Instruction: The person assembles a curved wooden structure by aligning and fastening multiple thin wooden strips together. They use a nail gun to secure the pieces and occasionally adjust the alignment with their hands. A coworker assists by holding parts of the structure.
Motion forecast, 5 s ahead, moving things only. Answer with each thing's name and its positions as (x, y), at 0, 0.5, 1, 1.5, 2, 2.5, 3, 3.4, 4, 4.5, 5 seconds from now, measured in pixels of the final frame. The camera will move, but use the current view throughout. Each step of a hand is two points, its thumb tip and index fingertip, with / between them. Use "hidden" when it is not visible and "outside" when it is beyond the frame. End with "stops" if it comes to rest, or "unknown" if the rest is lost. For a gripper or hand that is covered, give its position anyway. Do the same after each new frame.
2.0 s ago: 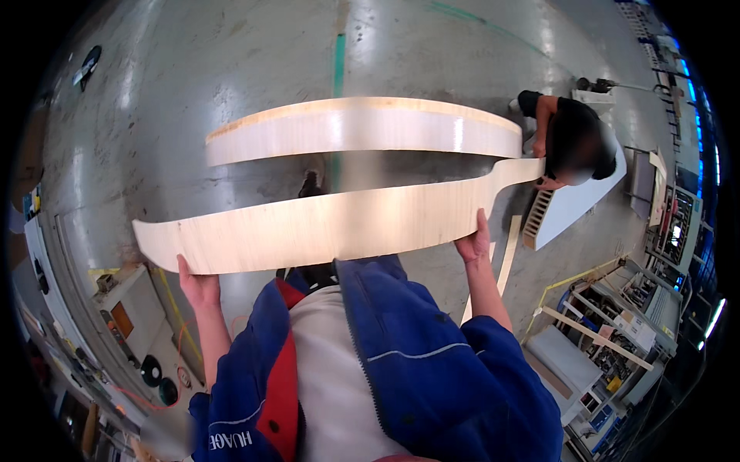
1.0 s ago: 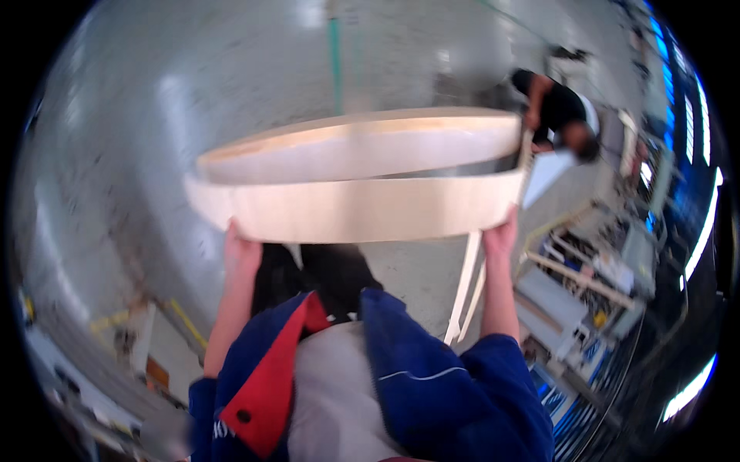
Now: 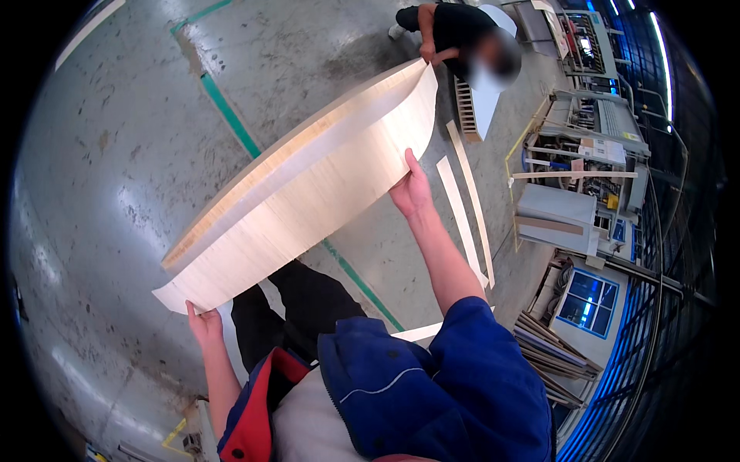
long thin plywood strip: (318, 203) (312, 196) (308, 201) (290, 207) (270, 216) (252, 228) (254, 227) (254, 228) (274, 213) (310, 161) (319, 157)
left hand: (186, 301)/(193, 291) (192, 299)/(199, 289) (191, 300)/(198, 291) (193, 297)/(198, 290) (195, 288)/(199, 282) (201, 275)/(205, 274) (202, 273)/(207, 274) (203, 273)/(208, 274) (202, 274)/(204, 279) (272, 231)/(260, 195) (268, 227)/(259, 191)
right hand: (411, 151)/(390, 145) (403, 146)/(386, 140) (384, 152)/(368, 148) (359, 165)/(357, 169) (357, 166)/(363, 172) (367, 161)/(370, 167) (368, 165)/(372, 170) (368, 170)/(373, 174) (292, 219)/(277, 199) (291, 220)/(275, 203) (346, 160)/(367, 148)

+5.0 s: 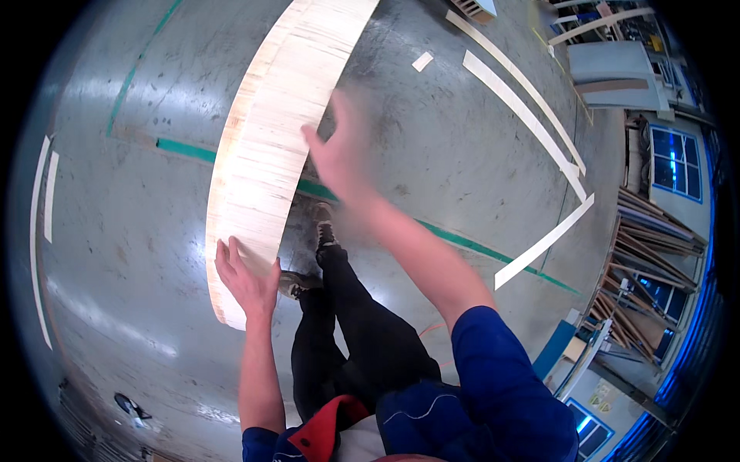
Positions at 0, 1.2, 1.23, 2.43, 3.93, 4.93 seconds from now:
long thin plywood strip: (268, 156) (337, 12) (345, 8) (278, 96) (276, 267) (206, 274)
left hand: (273, 264)/(232, 239) (331, 87)/(306, 46) (342, 61)/(319, 21) (327, 178)/(294, 151) (242, 323)/(239, 322) (235, 322)/(237, 322)
right hand: (302, 136)/(321, 102) (358, 178)/(364, 159) (374, 192)/(378, 178) (471, 304)/(467, 303) (261, 322)/(263, 320) (248, 325)/(250, 328)

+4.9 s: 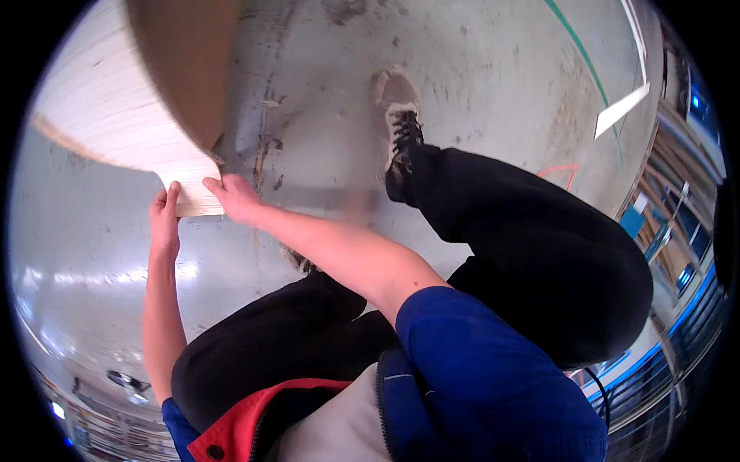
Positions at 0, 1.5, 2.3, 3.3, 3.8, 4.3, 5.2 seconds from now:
long thin plywood strip: (98, 81) (77, 86) hidden hidden hidden hidden hidden
small square plywood offcut: (197, 199) (217, 189) (212, 199) (160, 262) stops
left hand: (173, 184)/(183, 186) (198, 171)/(202, 178) (193, 189)/(195, 199) (159, 160)/(145, 164) (160, 159)/(146, 162) (77, 110)/(66, 121) (97, 130)/(77, 133)
right hand: (204, 181)/(214, 191) (227, 170)/(226, 181) (253, 113)/(252, 110) (216, 137)/(226, 117) (219, 148)/(219, 125) (155, 27)/outside (185, 27)/outside

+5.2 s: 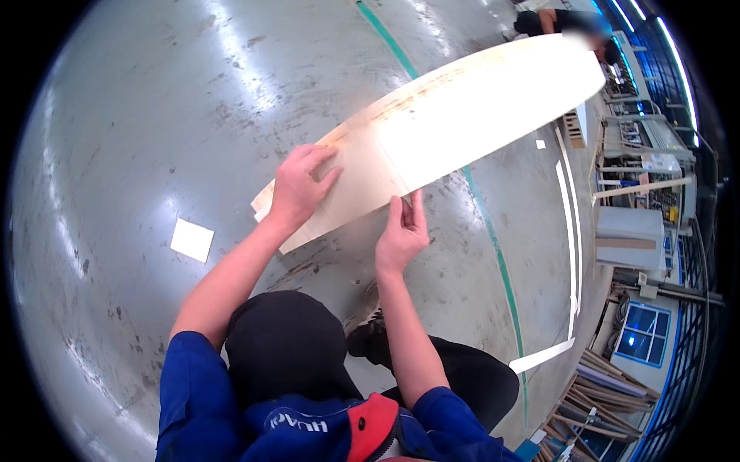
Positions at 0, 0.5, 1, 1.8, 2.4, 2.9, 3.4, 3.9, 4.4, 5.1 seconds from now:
long thin plywood strip: (457, 127) (437, 141) (437, 146) (435, 146) (436, 153) (523, 108) stops
left hand: (336, 172)/(329, 154) (290, 202)/(282, 193) (281, 215)/(271, 203) (248, 286)/(232, 267) (243, 317)/(228, 297) outside/(309, 447) outside unknown
right hand: (400, 201)/(418, 192) (356, 223)/(363, 216) (335, 229)/(343, 226) (296, 239)/(304, 236) (291, 254)/(300, 253) (431, 330)/(421, 323) (507, 298)/(494, 296) (556, 403)/(540, 389) (558, 369)/(548, 362) (597, 289)/(581, 282)

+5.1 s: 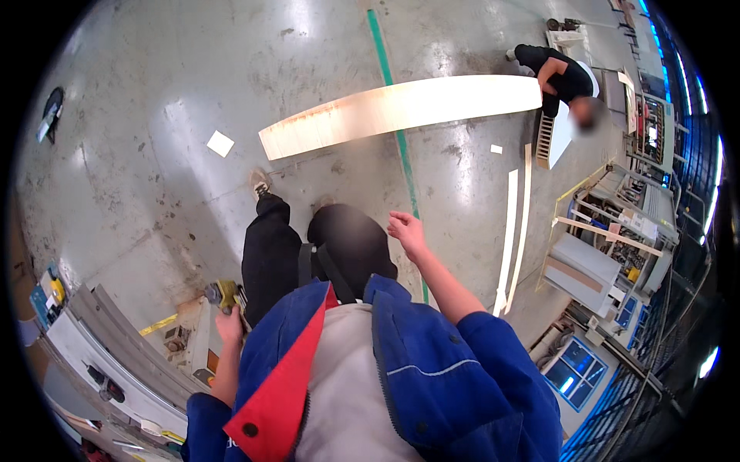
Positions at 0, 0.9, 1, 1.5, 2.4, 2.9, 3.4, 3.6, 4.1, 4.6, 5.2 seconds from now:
long thin plywood strip: (395, 111) (354, 141) (352, 139) (347, 141) (351, 148) (348, 146) (349, 146) (346, 144) stops
yellow pneumatic nail gun: (225, 296) (255, 150) (256, 150) (250, 154) (253, 162) (253, 163) (253, 162) (252, 164) (252, 171) stops
left hand: (236, 306)/(232, 310) (261, 164)/(262, 170) (262, 163)/(263, 168) (260, 166)/(260, 171) (259, 174)/(260, 175) (260, 175)/(261, 175) (261, 174)/(262, 175) (261, 174)/(263, 176) (264, 180)/(266, 183) stops
right hand: (391, 219)/(390, 215) (289, 162)/(297, 161) (288, 162)/(295, 162) (282, 163)/(290, 162) (280, 167)/(285, 167) (279, 166)/(287, 166) (281, 166)/(288, 166) (279, 163)/(291, 161) stops

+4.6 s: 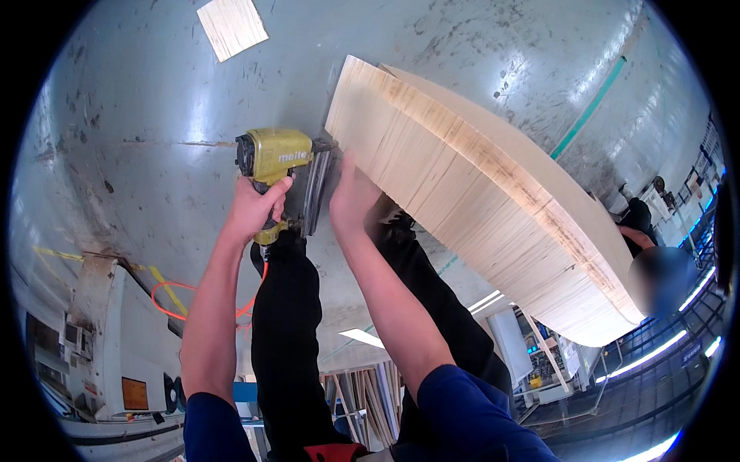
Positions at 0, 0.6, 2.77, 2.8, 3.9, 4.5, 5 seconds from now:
long thin plywood strip: (503, 240) (502, 241) (604, 327) (604, 327) (605, 328) stops
yellow pneumatic nail gun: (277, 158) (262, 163) (538, 385) (539, 385) (544, 378) (527, 383) (542, 384)
left hand: (291, 181)/(290, 181) (279, 181)/(277, 183) (535, 395)/(535, 387) (537, 395)/(538, 386) (541, 396)/(545, 384) (524, 403)/(530, 388) (538, 398)/(546, 385)
right hand: (347, 153)/(364, 149) (343, 151)/(359, 148) (593, 343)/(612, 332) (593, 344)/(611, 332) (598, 343)/(614, 332) stops

